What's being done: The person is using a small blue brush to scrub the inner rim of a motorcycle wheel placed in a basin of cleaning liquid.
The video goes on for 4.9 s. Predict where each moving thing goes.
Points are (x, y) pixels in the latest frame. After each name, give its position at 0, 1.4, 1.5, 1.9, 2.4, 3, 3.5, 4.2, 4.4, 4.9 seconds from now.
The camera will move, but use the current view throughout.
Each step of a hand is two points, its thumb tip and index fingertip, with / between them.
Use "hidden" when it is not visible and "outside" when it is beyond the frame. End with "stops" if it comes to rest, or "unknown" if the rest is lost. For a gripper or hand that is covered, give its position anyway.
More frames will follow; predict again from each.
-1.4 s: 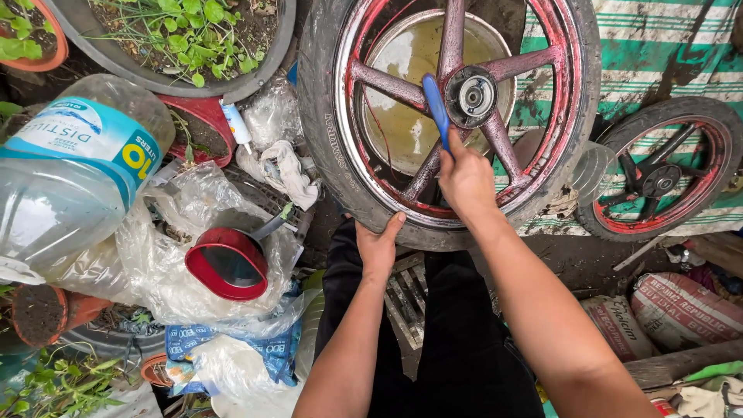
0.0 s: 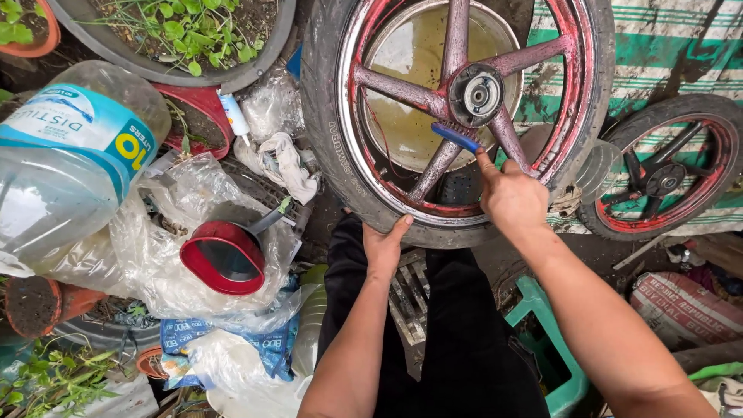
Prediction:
blue scrub brush: (460, 139) (433, 115) (400, 100) (429, 108) (426, 96) (476, 103) (497, 109) (442, 94) (469, 117) (431, 78)
motorcycle wheel with red spokes: (462, 91) (466, 86) (465, 87) (469, 83) (471, 85) (473, 90) (477, 90) (478, 86) stops
left hand: (411, 221)/(378, 205) (416, 218)/(375, 205) (420, 220)/(382, 210) (440, 231)/(401, 229) (451, 231)/(411, 231) (448, 223)/(389, 234) (453, 224)/(392, 237) (456, 235)/(415, 232) (459, 234)/(417, 231) (455, 223)/(412, 225)
right hand: (486, 179)/(475, 154) (470, 147)/(455, 127) (431, 128)/(419, 111) (468, 136)/(455, 120) (470, 116)/(456, 103) (519, 91)/(494, 84) (533, 136)/(523, 114) (475, 123)/(461, 102) (509, 136)/(490, 121) (480, 100)/(451, 82)

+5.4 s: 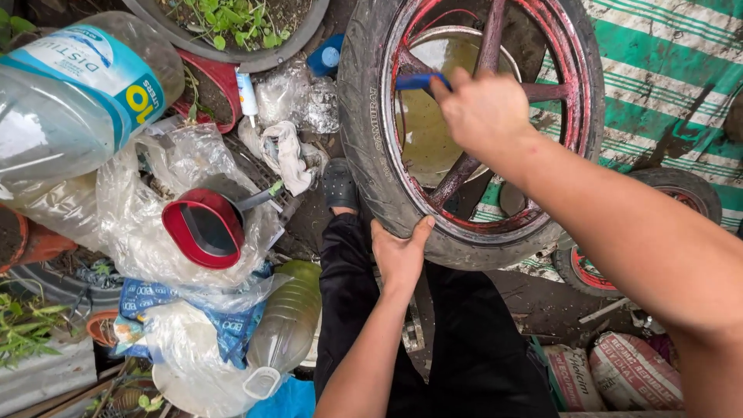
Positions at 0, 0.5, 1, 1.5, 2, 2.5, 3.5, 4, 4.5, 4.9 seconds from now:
blue scrub brush: (425, 81) (483, 93) (539, 86) (428, 67) (436, 75) (437, 77) (453, 67) (422, 73) (440, 79) (439, 81)
motorcycle wheel with red spokes: (478, 100) (476, 106) (471, 102) (464, 88) (463, 86) (461, 88) (460, 84) (460, 86) (463, 88) (466, 90)
left hand: (430, 216)/(369, 223) (405, 207)/(367, 195) (362, 175)/(342, 168) (369, 172)/(343, 164) stops
right hand: (456, 104)/(440, 85) (525, 123)/(507, 97) (568, 106)/(566, 87) (446, 85)/(461, 79) (467, 80)/(474, 91) (464, 70)/(463, 75) (478, 51)/(477, 60) (449, 67)/(458, 85) (473, 86)/(478, 95) (467, 92)/(476, 96)

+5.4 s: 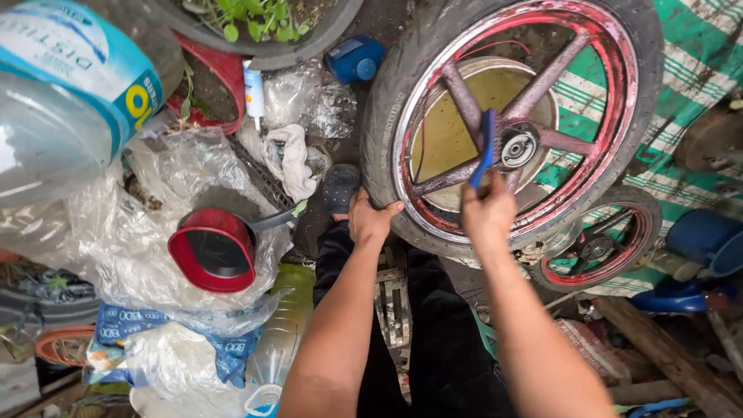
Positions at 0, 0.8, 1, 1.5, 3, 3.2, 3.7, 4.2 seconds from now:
blue scrub brush: (485, 149) (476, 131) (464, 150) (451, 197) (436, 233) (489, 245) (475, 244) (444, 234)
motorcycle wheel with red spokes: (513, 125) (505, 131) (503, 129) (498, 141) (489, 161) (492, 159) (496, 168) (495, 166)
left hand: (402, 202)/(364, 186) (396, 203)/(355, 185) (394, 204)/(349, 181) (390, 227)/(361, 198) (388, 212)/(342, 190) (387, 209)/(336, 184) (391, 213)/(342, 170) (386, 217)/(350, 167)
right hand: (466, 189)/(481, 174) (468, 150)/(466, 145) (468, 176)/(461, 165) (460, 228)/(452, 207) (456, 253)/(445, 233) (512, 263)/(503, 243) (498, 265)/(487, 244) (467, 253)/(458, 232)

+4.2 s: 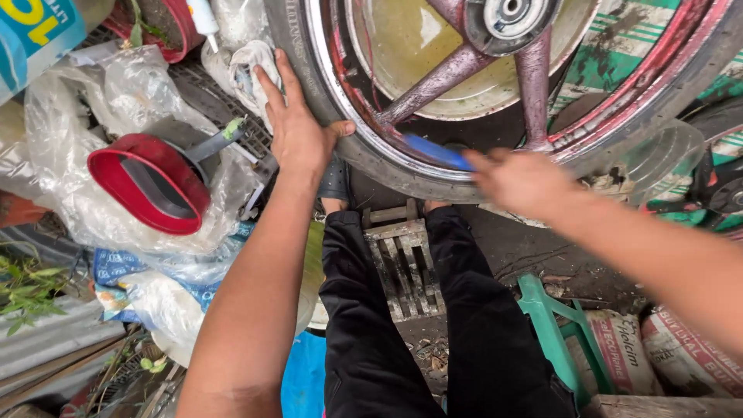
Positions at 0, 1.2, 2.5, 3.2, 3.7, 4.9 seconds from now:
blue scrub brush: (442, 153) (488, 159) (498, 166) (410, 150) (412, 151) (469, 169)
right hand: (474, 178)/(466, 151) (518, 178)/(510, 157) (531, 189)/(516, 162) (439, 170)/(428, 150) (444, 175)/(431, 152) (499, 190)/(487, 169)

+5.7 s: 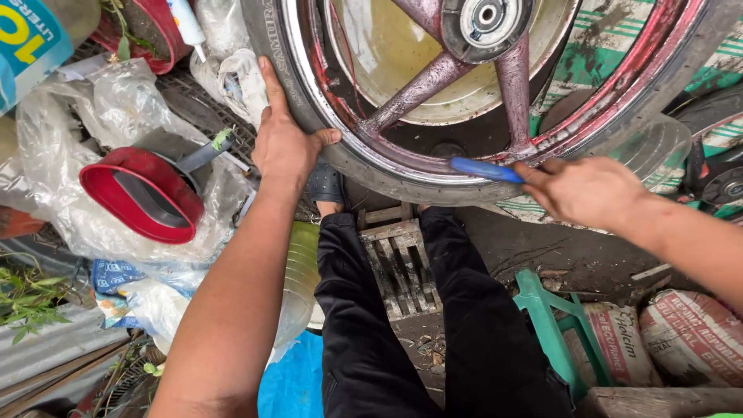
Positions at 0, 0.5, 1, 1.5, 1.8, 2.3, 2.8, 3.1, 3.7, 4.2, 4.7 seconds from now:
blue scrub brush: (490, 172) (470, 181) (448, 183) (415, 175) (490, 187) (411, 166) (408, 167) (508, 165) (399, 157) (390, 153) (402, 158)
motorcycle wheel with red spokes: (485, 28) (482, 30) (476, 40) (477, 33) (479, 35) (481, 31) (475, 26) (479, 32) (473, 39) (472, 41) (470, 45)
left hand: (337, 135)/(255, 61) (339, 135)/(257, 61) (338, 134)/(254, 58) (337, 132)/(251, 57) (337, 136)/(252, 61) (339, 133)/(254, 57) (335, 136)/(256, 61) (331, 126)/(250, 54) (296, 81)/(224, 1) (290, 85)/outside (312, 116)/outside
right hand: (525, 194)/(514, 166) (507, 204)/(496, 179) (482, 203)/(471, 178) (440, 193)/(432, 173) (521, 206)/(508, 183) (431, 189)/(446, 192) (425, 198)/(443, 197) (525, 183)/(562, 196) (417, 178)/(436, 184) (407, 175)/(424, 185) (416, 176)/(440, 184)

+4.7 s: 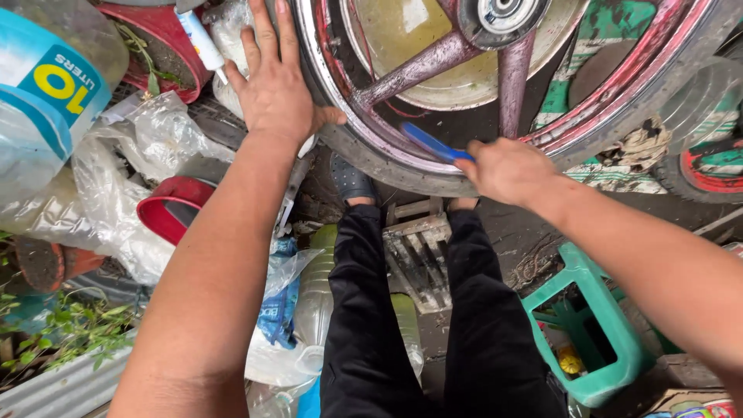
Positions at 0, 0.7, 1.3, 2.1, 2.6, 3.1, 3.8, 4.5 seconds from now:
blue scrub brush: (439, 146) (506, 156) (431, 147) (544, 143) (542, 143) (577, 127) (453, 156) (488, 154)
left hand: (343, 119)/(278, 1) (340, 116)/outside (337, 116)/outside (341, 114)/(276, 3) (341, 118)/(276, 5) (343, 119)/(275, 4) (340, 118)/(272, 4) (412, 165)/(341, 163)
right hand: (457, 162)/(481, 167) (535, 172)/(552, 162) (453, 160)/(473, 162) (576, 155)/(602, 147) (572, 156)/(603, 154) (690, 116)/(613, 124) (473, 171)/(502, 178) (516, 162)/(539, 156)

